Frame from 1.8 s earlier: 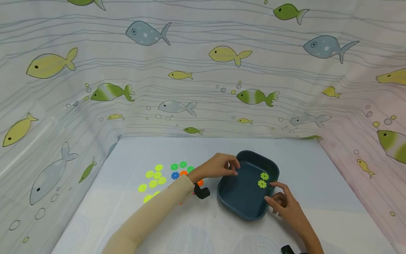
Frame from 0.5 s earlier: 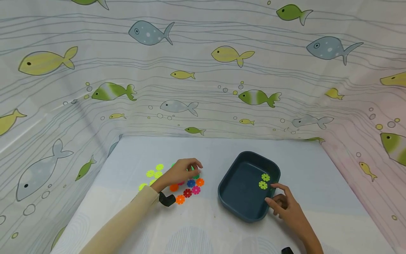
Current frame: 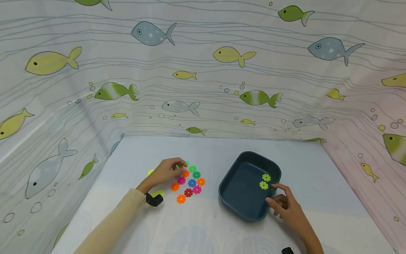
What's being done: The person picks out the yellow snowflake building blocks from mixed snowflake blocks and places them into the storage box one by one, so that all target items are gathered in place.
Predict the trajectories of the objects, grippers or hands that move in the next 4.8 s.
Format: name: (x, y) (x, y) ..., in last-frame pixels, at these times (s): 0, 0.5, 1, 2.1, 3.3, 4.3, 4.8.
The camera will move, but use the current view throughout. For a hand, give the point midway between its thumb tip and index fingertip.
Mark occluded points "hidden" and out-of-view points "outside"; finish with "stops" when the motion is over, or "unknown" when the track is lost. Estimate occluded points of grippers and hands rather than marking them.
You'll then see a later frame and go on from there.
yellow snowflake block: (150, 172) (150, 172) (150, 172) (151, 172) (156, 169) (171, 170) (178, 169)
left hand: (181, 169) (164, 169) (153, 171) (146, 174) (152, 171) (167, 172) (175, 171)

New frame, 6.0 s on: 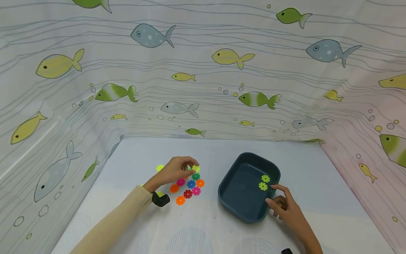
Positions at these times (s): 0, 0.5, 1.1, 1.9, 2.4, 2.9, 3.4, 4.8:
yellow snowflake block: (196, 169) (204, 168) (213, 169) (228, 172) (237, 174) (245, 177) (253, 179) (261, 190)
left hand: (193, 171) (201, 170) (211, 171) (226, 174) (235, 176) (243, 179) (251, 180) (260, 193)

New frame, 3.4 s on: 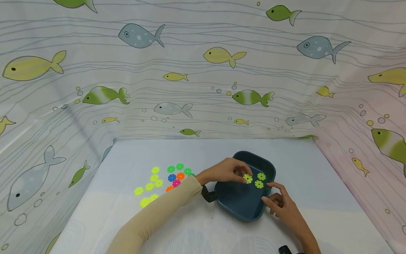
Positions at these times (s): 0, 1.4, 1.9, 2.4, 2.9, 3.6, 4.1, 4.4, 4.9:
yellow snowflake block: (248, 179) (257, 189) stops
left hand: (246, 180) (256, 192) (255, 194) (256, 195) (255, 192) (245, 178) (227, 176) (216, 175) (196, 174)

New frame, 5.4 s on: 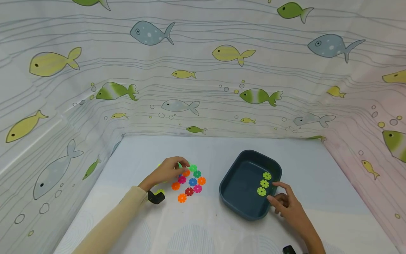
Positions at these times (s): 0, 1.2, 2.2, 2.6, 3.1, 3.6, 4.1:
yellow snowflake block: (159, 166) (161, 165) (161, 163) (165, 162) (171, 162) (176, 163) (183, 161)
left hand: (184, 169) (160, 166) (160, 165) (164, 163) (170, 164) (175, 165) (181, 164)

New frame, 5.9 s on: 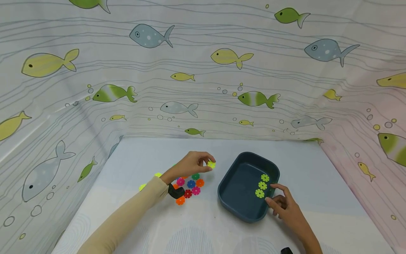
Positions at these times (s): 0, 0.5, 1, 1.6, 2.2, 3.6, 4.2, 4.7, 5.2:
yellow snowflake block: (211, 164) (221, 165) (230, 169) (245, 172) (254, 175) (259, 197) (258, 200) stops
left hand: (210, 167) (219, 168) (229, 172) (243, 175) (253, 178) (258, 199) stops

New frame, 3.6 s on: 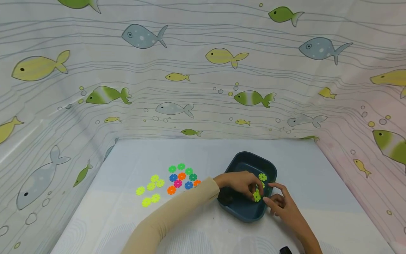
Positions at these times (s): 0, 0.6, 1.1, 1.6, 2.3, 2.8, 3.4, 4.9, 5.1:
left hand: (255, 199) (254, 202) (254, 201) (254, 200) (243, 186) (230, 180) (208, 180) (157, 179) (153, 179)

